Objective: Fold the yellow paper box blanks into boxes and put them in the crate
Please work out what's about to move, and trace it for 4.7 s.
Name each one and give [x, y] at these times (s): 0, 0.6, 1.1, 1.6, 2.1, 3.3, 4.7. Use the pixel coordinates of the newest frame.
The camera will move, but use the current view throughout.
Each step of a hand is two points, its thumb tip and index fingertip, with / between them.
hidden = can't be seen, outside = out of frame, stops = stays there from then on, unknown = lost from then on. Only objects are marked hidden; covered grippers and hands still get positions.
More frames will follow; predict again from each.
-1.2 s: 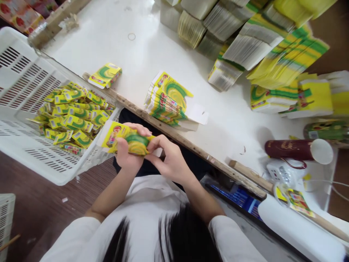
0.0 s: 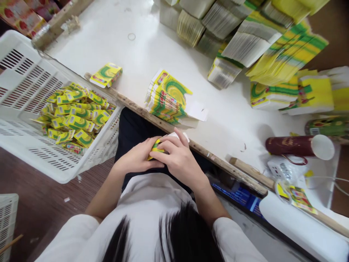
yellow and green paper box: [159, 146] [158, 142] [161, 144] [161, 145] [160, 145] [140, 136] [164, 106]
left hand: [164, 165]/[165, 140] [168, 153]/[153, 126] [167, 153]/[159, 132] [164, 151]/[161, 135] [161, 151]/[159, 133] [126, 127]/[139, 117] [131, 127]/[138, 117]
right hand: [160, 152]/[149, 152] [161, 141]/[181, 113] [163, 139]/[196, 115] [162, 143]/[200, 115] [165, 143]/[153, 136] [149, 153]/[148, 139] [168, 128]/[177, 111]

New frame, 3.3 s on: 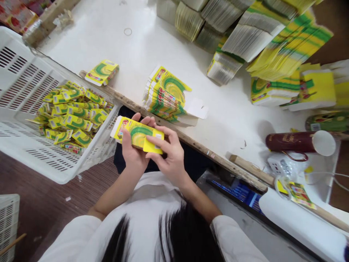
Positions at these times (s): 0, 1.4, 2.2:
yellow and green paper box: [139, 135] [162, 105] [184, 81]
left hand: [124, 127]/[137, 116] [129, 127]/[137, 116] [139, 122]/[140, 119]
right hand: [148, 153]/[147, 138] [168, 127]/[176, 110] [183, 101]/[192, 87]

